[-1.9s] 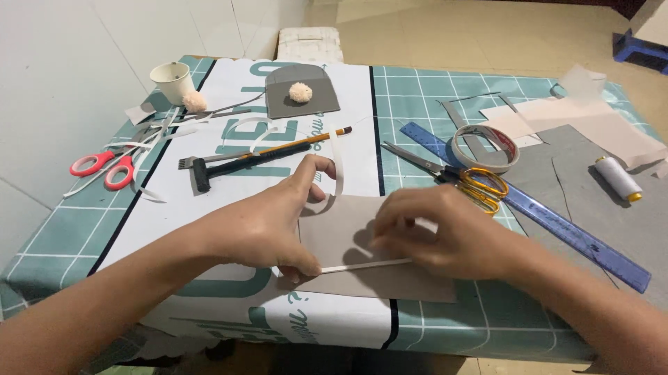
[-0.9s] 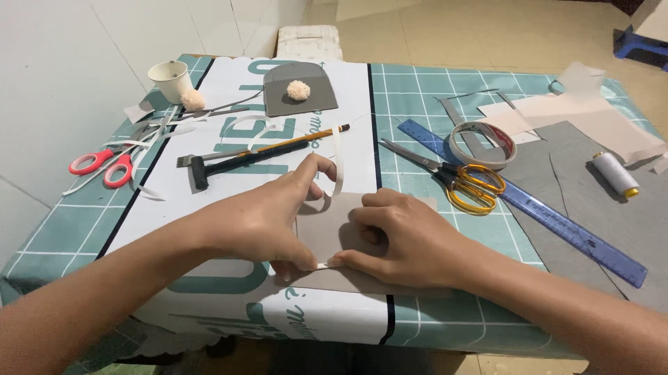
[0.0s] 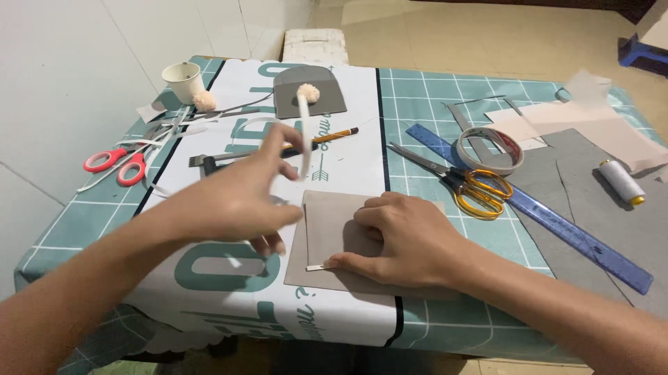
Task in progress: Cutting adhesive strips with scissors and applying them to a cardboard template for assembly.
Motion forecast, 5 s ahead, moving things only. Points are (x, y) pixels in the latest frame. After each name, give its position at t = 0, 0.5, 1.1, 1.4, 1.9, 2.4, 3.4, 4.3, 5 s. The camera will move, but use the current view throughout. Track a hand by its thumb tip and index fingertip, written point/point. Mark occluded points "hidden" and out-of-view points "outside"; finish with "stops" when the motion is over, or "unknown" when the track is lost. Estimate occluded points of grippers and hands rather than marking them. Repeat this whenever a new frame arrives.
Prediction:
small grey cardboard rectangle with taped edge: (355, 231) (355, 231) (370, 237) (393, 219) (393, 240) (385, 245) (370, 216) (368, 213) (360, 216)
white adhesive tape strip: (307, 135) (290, 137) (337, 182) (335, 142) (345, 42) (369, 91) (295, 44) (344, 92) (341, 88)
left hand: (294, 212)/(302, 160) (298, 221)/(293, 155) (324, 271)/(357, 193) (342, 223)/(344, 146) (368, 151)/(361, 69) (375, 181)/(383, 119) (370, 156)/(327, 49) (369, 164)/(354, 102) (373, 160)/(355, 105)
right hand: (327, 262)/(384, 250) (310, 263)/(378, 254) (368, 216)/(372, 215) (377, 196)/(365, 177) (388, 199)/(375, 198) (381, 179)/(378, 202) (393, 162)/(384, 179) (394, 166)/(380, 164) (391, 167)/(377, 162)

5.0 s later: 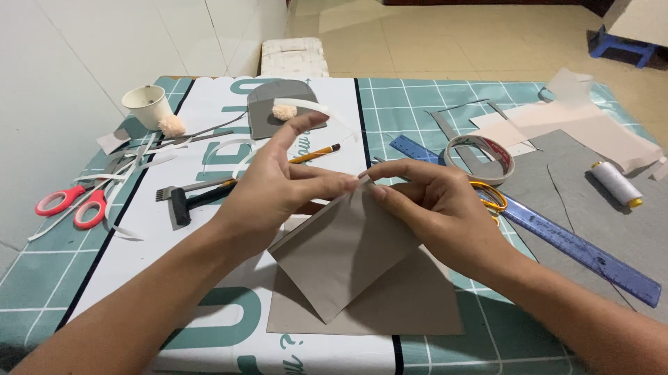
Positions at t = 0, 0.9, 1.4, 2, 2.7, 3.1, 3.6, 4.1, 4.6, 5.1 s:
small grey cardboard rectangle with taped edge: (345, 246) (349, 256) (361, 263) (386, 241) (353, 260) stops
white adhesive tape strip: (313, 106) (319, 137) (340, 150) (343, 169) (311, 118) (318, 146) (312, 131) (292, 109) (261, 75) (269, 79)
orange-handled scissors: (447, 185) (447, 185) (447, 185) (447, 185) (447, 185) (441, 192) (436, 188) (416, 167) (368, 165) (353, 181)
left hand: (353, 184)/(332, 121) (358, 192)/(325, 152) (366, 204)/(338, 157) (337, 234)/(345, 178) (306, 191)/(314, 132) (319, 161)/(318, 162) (316, 159)/(306, 146) (304, 141)/(291, 107) (279, 111)/(262, 73) (287, 114)/(266, 74)
right hand: (375, 189)/(360, 183) (371, 189)/(361, 198) (373, 183)/(376, 205) (399, 163)/(402, 180) (414, 231)/(402, 202) (479, 235)/(448, 192) (457, 219)/(454, 207) (440, 190)/(445, 165) (385, 196)/(356, 160) (369, 212)/(345, 169)

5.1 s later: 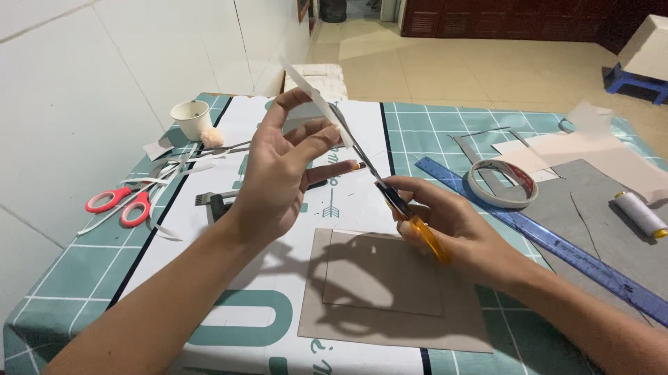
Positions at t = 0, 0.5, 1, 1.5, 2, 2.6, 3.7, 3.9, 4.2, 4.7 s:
white adhesive tape strip: (318, 100) (321, 104) (322, 103) (321, 107) (323, 107) (323, 108) (316, 101) (312, 99) (316, 96) (329, 109)
left hand: (333, 132)/(315, 96) (338, 137)/(320, 103) (339, 138)/(321, 103) (339, 138)/(319, 105) (342, 139)/(322, 104) (340, 142)/(322, 104) (340, 142)/(318, 108) (342, 139)/(316, 109) (344, 144)/(322, 105) (357, 157)/(339, 121)

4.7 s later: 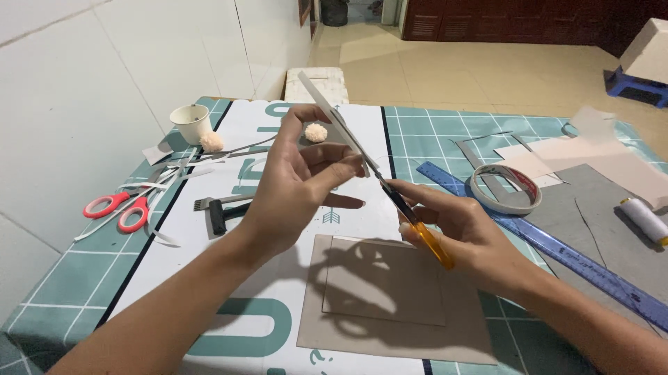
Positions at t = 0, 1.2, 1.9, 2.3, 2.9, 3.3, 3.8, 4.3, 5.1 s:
left hand: (358, 162)/(339, 126) (367, 172)/(332, 98) (365, 173)/(333, 98) (364, 172)/(336, 115) (320, 125)/(326, 131) (324, 126)/(325, 130) (319, 124)/(314, 126) (324, 126)/(318, 128) (313, 123)/(318, 125)

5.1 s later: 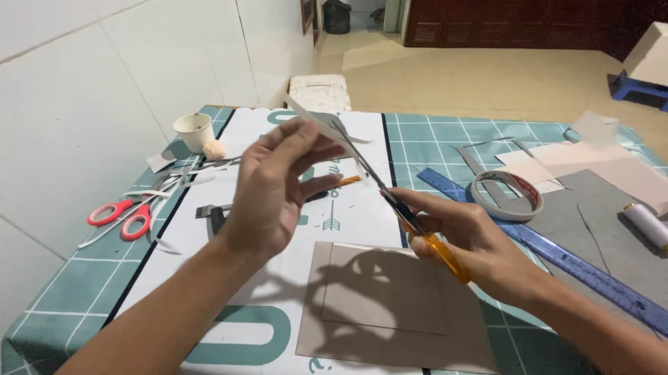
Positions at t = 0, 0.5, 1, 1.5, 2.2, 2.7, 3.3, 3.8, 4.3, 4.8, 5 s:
white adhesive tape strip: (325, 129) (322, 133) (332, 135) (332, 137) (345, 147) (347, 150) (351, 153) (348, 151) (357, 154) stops
left hand: (312, 131)/(317, 133) (317, 131)/(322, 138) (327, 138)/(332, 147) (325, 135)/(327, 140) (342, 148)/(344, 156) (341, 148)/(345, 151) (350, 157)/(354, 161) (353, 161)/(339, 148) (344, 167)/(351, 150) (353, 158)/(358, 159) (352, 159)/(357, 159)

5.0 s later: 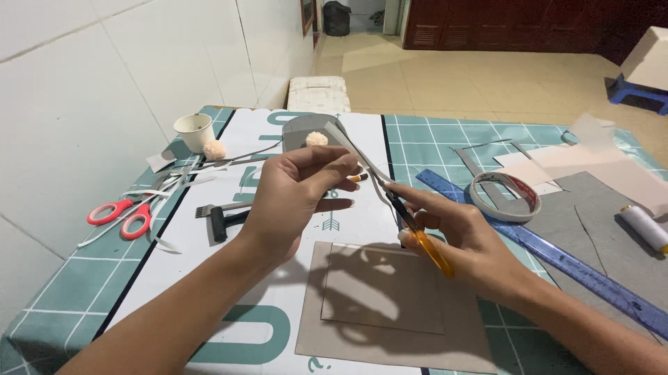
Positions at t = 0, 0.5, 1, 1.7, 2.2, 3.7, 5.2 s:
left hand: (353, 160)/(357, 159) (350, 160)/(358, 158) (354, 158)/(357, 165) (353, 162)/(358, 167) (352, 164)/(353, 174) (342, 155)/(338, 171) (341, 162)/(339, 174)
right hand: (403, 235)/(384, 185) (401, 235)/(383, 187) (405, 240)/(386, 193) (401, 239)/(384, 193) (402, 241)/(383, 195) (397, 237)/(381, 194) (396, 244)/(378, 198)

